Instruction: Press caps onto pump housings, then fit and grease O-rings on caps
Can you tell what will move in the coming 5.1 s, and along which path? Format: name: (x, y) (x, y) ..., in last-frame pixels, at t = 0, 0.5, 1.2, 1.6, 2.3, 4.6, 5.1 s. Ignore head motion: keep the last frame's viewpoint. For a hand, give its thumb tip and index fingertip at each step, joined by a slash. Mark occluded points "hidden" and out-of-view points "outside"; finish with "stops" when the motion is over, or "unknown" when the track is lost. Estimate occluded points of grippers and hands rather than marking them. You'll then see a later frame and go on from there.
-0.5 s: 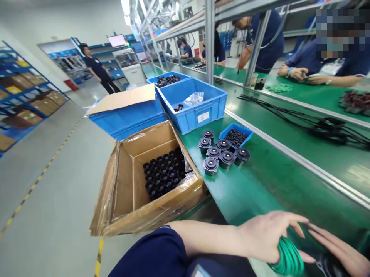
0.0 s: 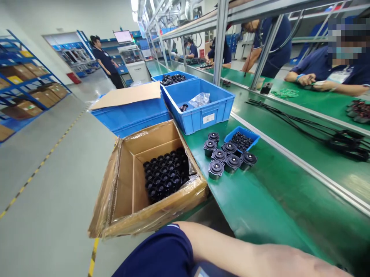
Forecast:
bundle of green O-rings: outside outside (317, 265) (313, 260) outside hidden hidden
left hand: outside outside outside (335, 272)/outside outside unknown

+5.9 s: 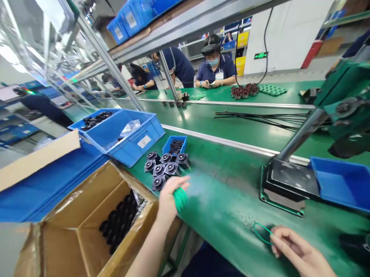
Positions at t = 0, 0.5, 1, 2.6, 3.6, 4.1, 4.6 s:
bundle of green O-rings: (180, 199) (182, 213) (223, 216) (223, 223) (177, 188) (188, 201) (203, 216)
black capped pump housing: (159, 183) (184, 194) (244, 206) (246, 204) (284, 223) (324, 231) (324, 231)
black capped pump housing: (172, 169) (172, 169) (172, 169) (172, 169) (173, 170) (192, 182) (216, 200)
green O-ring: (263, 233) (263, 228) (248, 207) (243, 208) hidden hidden hidden
left hand: (190, 187)/(189, 180) (189, 199)/(181, 184) (240, 216)/(240, 195) (233, 215)/(238, 210) (181, 177)/(172, 165) (193, 189)/(191, 179) (215, 211)/(211, 185)
right hand: (273, 239)/(274, 245) (273, 235)/(272, 241) (265, 214)/(260, 212) (253, 224)/(248, 217) (279, 223)/(283, 208) (265, 226)/(264, 208) (218, 211)/(216, 182)

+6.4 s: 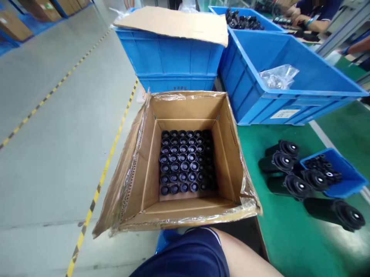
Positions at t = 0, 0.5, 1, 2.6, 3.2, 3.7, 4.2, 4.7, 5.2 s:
black capped pump housing: (341, 213) (341, 213) (341, 213) outside (352, 261) outside hidden outside outside

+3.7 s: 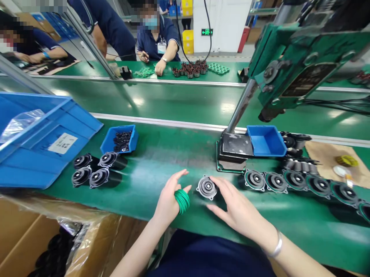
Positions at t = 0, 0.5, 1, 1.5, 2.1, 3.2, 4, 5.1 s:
bundle of green O-rings: (182, 201) (195, 213) (202, 212) (185, 200) (186, 200) (210, 193) (122, 196) (173, 233)
black capped pump housing: (254, 181) (254, 181) (254, 181) (254, 181) (254, 181) (243, 181) (238, 180) (238, 180)
black capped pump housing: (207, 188) (208, 188) (207, 189) (205, 188) (205, 188) (219, 176) stops
black capped pump housing: (101, 178) (101, 178) (101, 178) (101, 178) (101, 178) (101, 178) (110, 178) (184, 200)
left hand: (188, 187)/(185, 172) (203, 203)/(208, 184) (213, 202)/(201, 173) (198, 192)/(201, 180) (194, 189)/(198, 188) (217, 185)/(223, 171) (119, 181)/(111, 173) (182, 214)/(185, 200)
right hand: (212, 204)/(212, 179) (203, 213)/(209, 212) (215, 184)/(215, 185) (215, 187)/(213, 185) (211, 200)/(212, 188) (246, 189)/(244, 173) (213, 209)/(206, 202) (184, 234)/(190, 234)

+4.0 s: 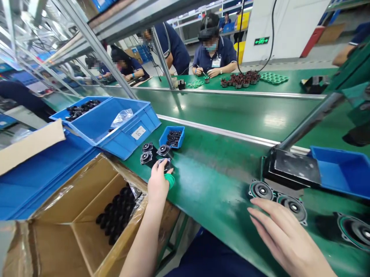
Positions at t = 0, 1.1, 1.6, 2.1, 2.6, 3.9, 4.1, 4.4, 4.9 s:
bundle of green O-rings: (169, 181) (213, 228) (207, 211) (210, 219) (207, 217) (197, 186) (172, 162) (177, 177) (210, 230)
black capped pump housing: (164, 164) (226, 202) (225, 201) (230, 208) (230, 212) (301, 234) (294, 230) stops
black capped pump housing: (164, 151) (164, 151) (164, 151) (164, 151) (164, 151) (164, 151) (163, 153) (176, 163) (219, 196)
green O-ring: hidden (219, 224) (226, 198) (230, 204) (230, 212) hidden hidden hidden hidden
left hand: (169, 168)/(165, 160) (222, 214)/(228, 202) (221, 213)/(226, 185) (223, 214)/(224, 198) (222, 217)/(222, 210) (203, 173)/(203, 162) (174, 153)/(167, 144) (180, 166)/(178, 156) (216, 217)/(216, 194)
right hand: (257, 223)/(250, 212) (225, 233)/(230, 237) (237, 207)/(234, 205) (244, 211)/(239, 208) (237, 231)/(239, 215) (288, 245)/(288, 236) (282, 242)/(278, 237) (271, 240)/(265, 233) (220, 231)/(224, 236)

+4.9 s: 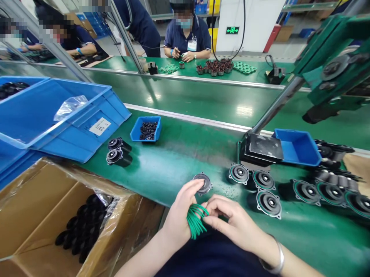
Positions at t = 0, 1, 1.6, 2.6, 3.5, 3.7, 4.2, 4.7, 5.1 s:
bundle of green O-rings: (195, 221) (196, 212) (200, 211) (190, 198) (190, 198) (191, 202) (184, 206) (165, 183) (154, 170)
black capped pump housing: (202, 185) (204, 191) (209, 188) (211, 189) (212, 188) (212, 187) (221, 195) (239, 194) (237, 190)
black capped pump housing: (117, 157) (117, 157) (117, 157) (117, 157) (117, 157) (117, 157) (117, 157) (139, 151) (155, 147)
green O-ring: (201, 210) (211, 184) (209, 187) (211, 190) (211, 195) (211, 194) hidden hidden hidden
left hand: (201, 207)/(199, 184) (204, 201)/(202, 179) (210, 202)/(201, 186) (199, 194)/(206, 195) (200, 193)/(205, 194) (200, 196)/(206, 198) (194, 196)/(198, 175) unknown
right hand: (206, 220)/(210, 222) (217, 194)/(219, 194) (217, 198)/(216, 195) (213, 206)/(217, 191) (214, 204)/(216, 196) (218, 205)/(213, 199) (220, 202)/(215, 187) (232, 211)/(228, 195) (232, 212)/(222, 202)

